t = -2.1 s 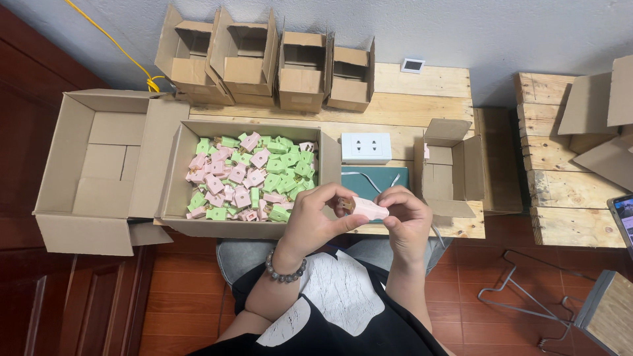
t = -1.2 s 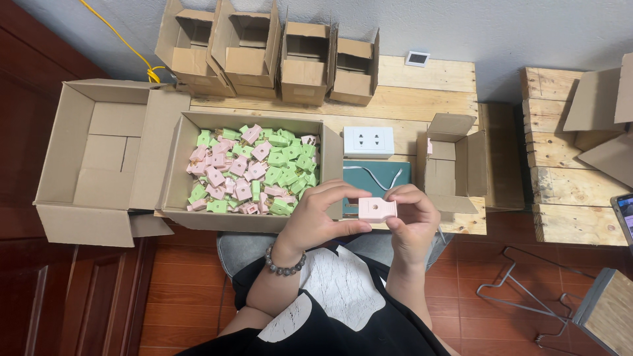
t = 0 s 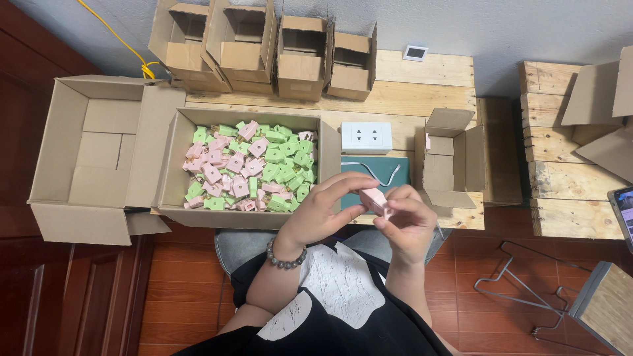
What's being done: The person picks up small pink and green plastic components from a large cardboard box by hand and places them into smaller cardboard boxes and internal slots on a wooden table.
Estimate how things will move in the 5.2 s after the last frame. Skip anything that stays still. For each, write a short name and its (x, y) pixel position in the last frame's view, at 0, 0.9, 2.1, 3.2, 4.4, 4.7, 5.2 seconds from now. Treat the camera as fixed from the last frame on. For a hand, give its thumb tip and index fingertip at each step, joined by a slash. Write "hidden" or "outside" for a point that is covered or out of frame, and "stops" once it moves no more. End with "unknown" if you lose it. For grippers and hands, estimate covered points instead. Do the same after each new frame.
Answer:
left hand: (364, 206)/(376, 183) (374, 221)/(367, 188) (375, 212)/(377, 183) (367, 214)/(360, 174) (367, 213)/(363, 181) (360, 198)/(366, 170) (357, 206)/(351, 169)
right hand: (373, 219)/(391, 201) (385, 201)/(377, 187) (379, 210)/(390, 172) (395, 213)/(389, 194) (395, 214)/(390, 194) (371, 216)/(388, 191) (378, 212)/(389, 186)

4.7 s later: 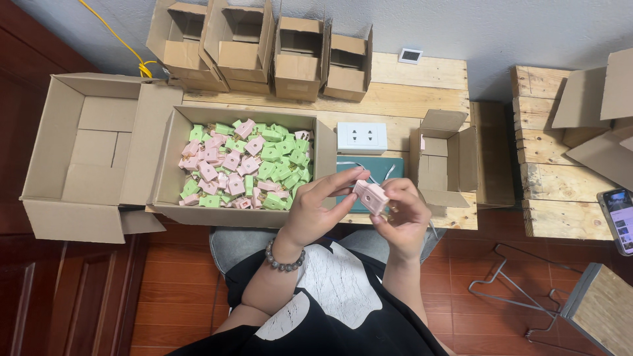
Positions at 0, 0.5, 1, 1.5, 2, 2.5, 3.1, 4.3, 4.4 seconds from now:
pink plastic plug: (371, 196) (372, 195) (368, 201) (375, 201) (368, 198) (363, 209) (367, 199) stops
left hand: (358, 196)/(364, 168) (355, 203)/(349, 166) (369, 215)/(370, 184) (368, 214)/(373, 186) (365, 208)/(369, 183) (363, 215)/(356, 184) (360, 206)/(362, 194) (365, 206)/(375, 184) (368, 210)/(377, 188)
right hand: (369, 215)/(385, 190) (375, 211)/(387, 185) (372, 213)/(381, 184) (356, 218)/(367, 195) (375, 214)/(386, 185) (374, 222)/(373, 209) (372, 210)/(382, 195) (379, 199)/(378, 180) (380, 199)/(377, 178)

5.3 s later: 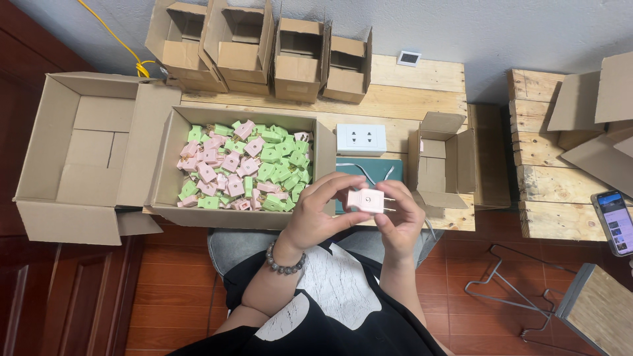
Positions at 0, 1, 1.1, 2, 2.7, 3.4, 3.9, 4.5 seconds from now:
pink plastic plug: (367, 201) (363, 197) (363, 195) (373, 198) (363, 126) hidden hidden hidden
left hand: (370, 217)/(365, 177) (368, 214)/(359, 174) (368, 212)/(361, 173) (367, 207)/(373, 189) (360, 133)/(365, 117) (359, 132)/(359, 134) (357, 130)/(354, 122) (372, 128)/(373, 130)
right hand: (376, 216)/(378, 188) (366, 223)/(359, 201) (366, 219)/(362, 197) (385, 197)/(381, 180) (367, 149)/(387, 126) (355, 141)/(375, 120) (353, 141)/(379, 120) (354, 141)/(381, 122)

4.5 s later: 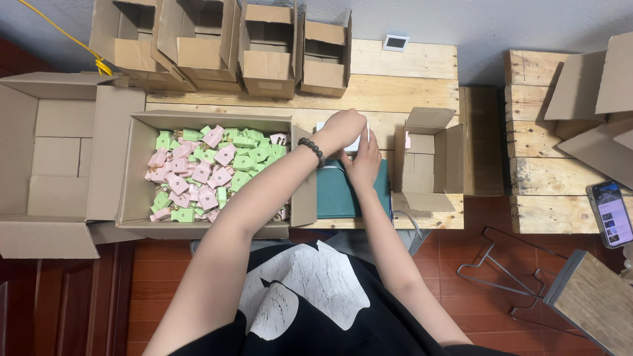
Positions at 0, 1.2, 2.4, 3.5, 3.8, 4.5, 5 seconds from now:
pink plastic plug: hidden (352, 129) (423, 144) (406, 154) stops
pink plastic plug: (225, 154) (225, 154) (225, 154) (225, 154) (228, 157) (238, 166) (346, 239)
left hand: (356, 134)/(357, 136) (364, 139)/(354, 124) (312, 192)/(314, 177) (297, 191)/(302, 183) (246, 170)/(248, 159) (242, 179)/(237, 162) (338, 256)/(335, 222)
right hand: (338, 148)/(365, 127) (339, 154)/(364, 130) (421, 142)/(425, 141) (415, 146)/(424, 145) (345, 211)/(344, 210) (327, 233)/(326, 229) (340, 250)/(358, 224)

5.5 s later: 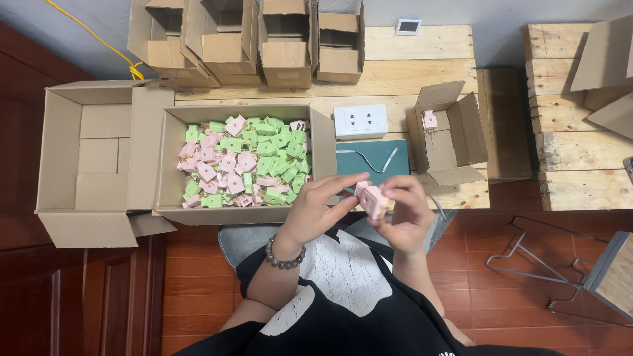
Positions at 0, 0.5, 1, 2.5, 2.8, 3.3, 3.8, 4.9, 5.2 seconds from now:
pink plastic plug: (372, 200) (362, 191) (359, 192) (365, 197) (358, 197) (355, 189) (356, 192) (356, 193) (353, 188)
left hand: (358, 198)/(365, 173) (348, 196)/(351, 172) (348, 201)/(345, 179) (363, 211)/(362, 182) (361, 209)/(359, 181) (359, 202)/(356, 174) (358, 206)/(350, 176) (354, 197)/(360, 177) (350, 196)/(354, 173)
right hand: (369, 216)/(385, 189) (368, 205)/(382, 178) (366, 206)/(377, 179) (367, 216)/(382, 186) (363, 208)/(373, 182) (358, 205)/(368, 170) (371, 200)/(372, 179) (354, 211)/(365, 194) (361, 204)/(371, 187)

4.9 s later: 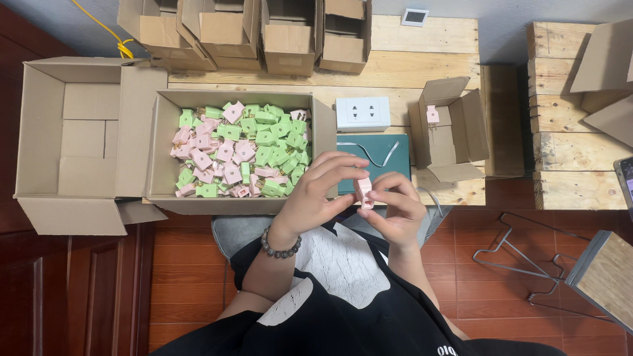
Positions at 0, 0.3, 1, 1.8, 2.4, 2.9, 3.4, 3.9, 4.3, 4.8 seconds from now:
pink plastic plug: (364, 191) (361, 186) (364, 186) (366, 186) (370, 190) (367, 198) (367, 143) hidden hidden hidden
left hand: (361, 195)/(369, 176) (357, 193)/(364, 171) (358, 199)/(360, 173) (372, 199)/(369, 172) (360, 201)/(362, 171) (370, 218)/(370, 179) (367, 158)/(369, 132) (351, 111)/(349, 100) (360, 111)/(359, 109) (352, 111)/(352, 112)
right hand: (359, 208)/(371, 192) (366, 201)/(377, 185) (373, 197)/(383, 177) (376, 190)/(374, 166) (365, 209)/(380, 177) (374, 213)/(376, 181) (371, 159)/(376, 133) (348, 139)/(358, 114) stops

